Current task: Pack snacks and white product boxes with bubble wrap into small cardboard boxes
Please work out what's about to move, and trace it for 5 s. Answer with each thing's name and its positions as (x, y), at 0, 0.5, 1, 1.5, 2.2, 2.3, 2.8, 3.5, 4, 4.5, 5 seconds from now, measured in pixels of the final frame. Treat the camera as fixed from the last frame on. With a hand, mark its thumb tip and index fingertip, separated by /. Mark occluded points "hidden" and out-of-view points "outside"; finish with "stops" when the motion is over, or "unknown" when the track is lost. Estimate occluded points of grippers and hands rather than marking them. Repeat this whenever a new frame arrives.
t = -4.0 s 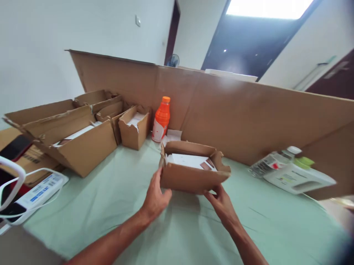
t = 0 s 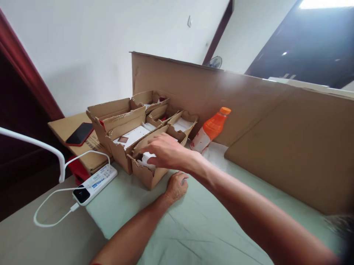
bubble wrap piece: (148, 159) (176, 139) (222, 162) (215, 154) (216, 157) (216, 157) (217, 159) hidden hidden hidden hidden
bubble wrap piece: (183, 124) (183, 124) (183, 124) (183, 124) (180, 127) (176, 127) (229, 144) (216, 160) stops
right hand: (150, 158)/(143, 156) (188, 136)/(186, 138) (222, 168)/(225, 161) (219, 157)/(219, 152) (178, 126)/(180, 123) (178, 132)/(178, 129) (235, 146)/(233, 144) (202, 132)/(197, 129) unknown

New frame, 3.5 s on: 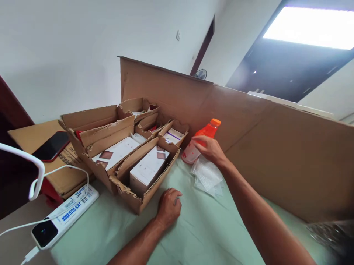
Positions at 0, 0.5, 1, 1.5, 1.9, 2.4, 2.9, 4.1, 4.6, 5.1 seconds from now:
bubble wrap piece: hidden hidden hidden (226, 139) (213, 168) (204, 171) hidden hidden hidden hidden
bubble wrap piece: (139, 138) (139, 138) (139, 138) (139, 138) (139, 138) (139, 138) (139, 133) (210, 171) stops

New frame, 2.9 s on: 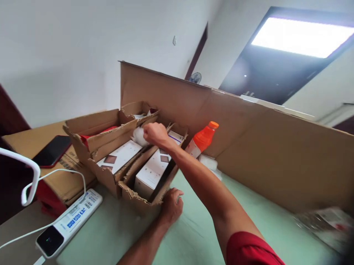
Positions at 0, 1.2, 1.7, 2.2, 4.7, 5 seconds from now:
bubble wrap piece: (141, 136) (209, 170) stops
bubble wrap strip: (139, 116) (139, 116) (139, 114) (138, 113) (230, 174) (230, 174)
bubble wrap piece: hidden hidden hidden hidden (113, 123) (225, 141)
right hand: (147, 134)/(146, 133) (192, 147)/(193, 150) (133, 118)/(135, 116) (140, 111)/(140, 111) (128, 119)/(122, 116) (231, 145)/(228, 141)

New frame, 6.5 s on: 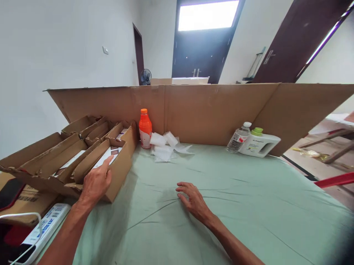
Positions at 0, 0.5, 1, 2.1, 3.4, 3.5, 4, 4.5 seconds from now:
small cardboard box holding a white product box: (101, 169) (166, 187) (166, 179) (170, 161) (166, 155) stops
bubble wrap strip: (171, 140) (171, 140) (171, 140) (171, 137) (205, 173) (205, 173) (194, 205) (194, 216)
left hand: (108, 169)/(111, 157) (134, 208)/(133, 187) (149, 195)/(141, 182) (151, 180)/(144, 171) (152, 177)/(143, 167) (151, 184)/(141, 173) (163, 237)/(168, 208) (168, 256)/(177, 257)
right hand: (180, 194)/(176, 192) (199, 209)/(194, 197) (189, 198)/(186, 187) (171, 137)/(170, 134) (193, 177)/(191, 169) (193, 181)/(192, 173) (204, 227)/(194, 228) (212, 192)/(210, 182)

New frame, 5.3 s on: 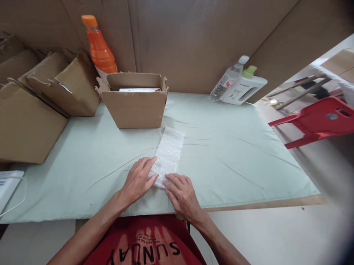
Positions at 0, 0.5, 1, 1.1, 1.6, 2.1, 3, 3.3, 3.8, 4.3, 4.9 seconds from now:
small cardboard box holding a white product box: (134, 102) (134, 102) (134, 102) (134, 102) (134, 102) (134, 102) (134, 102) (134, 102) (136, 114) (118, 126) (118, 125)
bubble wrap strip: (168, 156) (164, 155) (160, 161) (161, 159) (160, 164) (153, 171) (156, 175) (165, 167) (173, 161) (128, 85) (101, 117)
left hand: (154, 175)/(159, 161) (153, 171)/(159, 161) (149, 174)/(155, 164) (151, 171)/(155, 162) (149, 172)/(152, 161) (149, 176)/(144, 160) (152, 184)/(160, 175) (125, 122)/(130, 103) (119, 128)/(132, 125) (109, 148)/(83, 129) (115, 144)/(93, 129)
right hand: (168, 190)/(161, 183) (172, 186)/(166, 177) (170, 182)/(166, 174) (168, 183)/(165, 175) (169, 182)/(166, 172) (161, 177)/(158, 170) (158, 175)/(158, 164) (168, 160)/(169, 162) (180, 158)/(179, 154) (127, 70)/(139, 65) (101, 119)/(102, 112)

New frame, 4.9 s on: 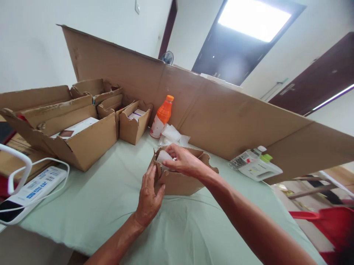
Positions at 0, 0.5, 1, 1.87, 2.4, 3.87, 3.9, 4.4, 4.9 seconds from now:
small cardboard box holding a white product box: (184, 174) (181, 173) (183, 173) (206, 188) (246, 212) (263, 230) (264, 230) (310, 232) (301, 219)
bubble wrap strip: (164, 158) (160, 161) (160, 160) (183, 186) (229, 216) (233, 189) (234, 189) hidden hidden
left hand: (161, 183)/(156, 166) (158, 185)/(157, 168) (158, 185)/(158, 169) (183, 224)/(181, 195) outside/(237, 235) (227, 209)/(221, 197) (226, 210)/(220, 197) (214, 209)/(208, 200) (190, 212)/(185, 206)
right hand: (166, 161)/(165, 155) (162, 166)/(167, 170) (165, 163)/(165, 167) (221, 197)/(219, 187) (266, 222)/(264, 207) (265, 258)/(285, 243) (266, 258)/(288, 245) (307, 250)/outside (302, 237)/(345, 248)

